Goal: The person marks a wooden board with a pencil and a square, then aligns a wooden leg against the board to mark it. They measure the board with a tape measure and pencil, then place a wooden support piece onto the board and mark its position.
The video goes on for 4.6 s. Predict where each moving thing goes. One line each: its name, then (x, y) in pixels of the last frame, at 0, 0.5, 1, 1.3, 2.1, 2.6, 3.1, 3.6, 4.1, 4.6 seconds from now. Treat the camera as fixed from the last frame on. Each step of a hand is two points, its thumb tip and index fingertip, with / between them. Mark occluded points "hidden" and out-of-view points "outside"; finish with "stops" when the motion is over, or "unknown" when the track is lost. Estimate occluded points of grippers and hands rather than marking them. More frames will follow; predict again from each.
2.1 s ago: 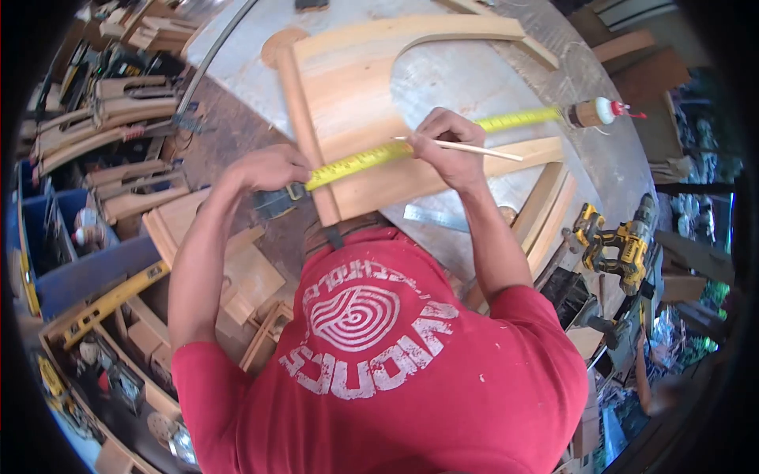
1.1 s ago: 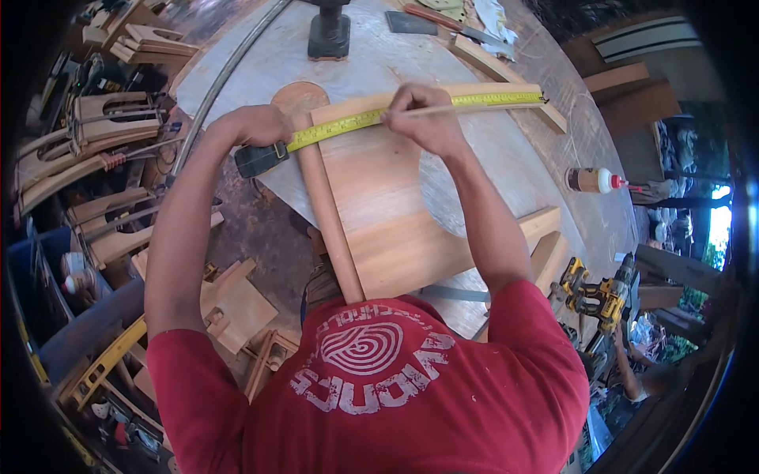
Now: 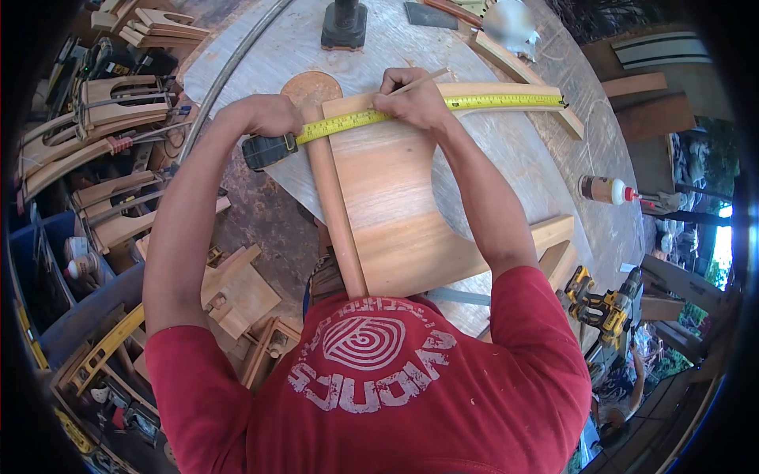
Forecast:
yellow and black tape measure: (268, 150) (269, 152) (362, 279) (329, 282) (273, 98) (262, 94) stops
wooden pencil: (413, 84) (416, 84) (606, 277) (550, 295) (485, 270) (411, 242) (429, 325) (518, 367) (521, 366) (531, 387)
curved wooden support strip: (550, 263) (550, 263) (550, 263) (515, 303) (487, 239) (393, 162) (402, 190) (545, 293) (540, 275) (540, 275)
curved wooden support strip: (565, 268) (565, 268) (565, 268) (565, 268) (565, 268) (565, 268) (565, 268) (565, 268) (539, 308) (544, 321)
left hand: (294, 131)/(286, 136) (296, 133)/(289, 136) (399, 275)/(396, 231) (335, 266)/(308, 210) (273, 66)/(245, 51) (365, 98)/(359, 82) (399, 106)/(394, 79) (435, 310)/(464, 272) (435, 299)/(465, 263) (462, 316)/(479, 312)
right hand: (375, 102)/(386, 103) (377, 99)/(386, 100) (598, 251)/(585, 242) (537, 300)/(549, 305) (469, 315)/(479, 312) (396, 261)/(423, 250) (412, 320)/(429, 312) (511, 354)/(512, 355) (509, 360)/(527, 373) (523, 379)/(526, 370)

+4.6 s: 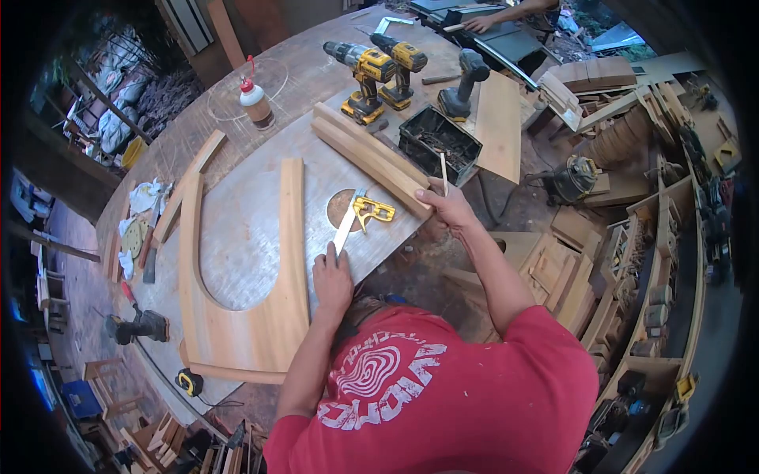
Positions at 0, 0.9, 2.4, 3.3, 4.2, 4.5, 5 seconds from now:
wooden pencil: (445, 174) (284, 343) (297, 310) stops
curved wooden support strip: (370, 166) (203, 349) (231, 324) (229, 326) stops
left hand: (342, 269)/(341, 250) (170, 355)/(164, 352) (176, 319)/(175, 317) stops
right hand: (417, 196)/(429, 180) (276, 355)/(270, 337) (285, 335)/(292, 318) stops

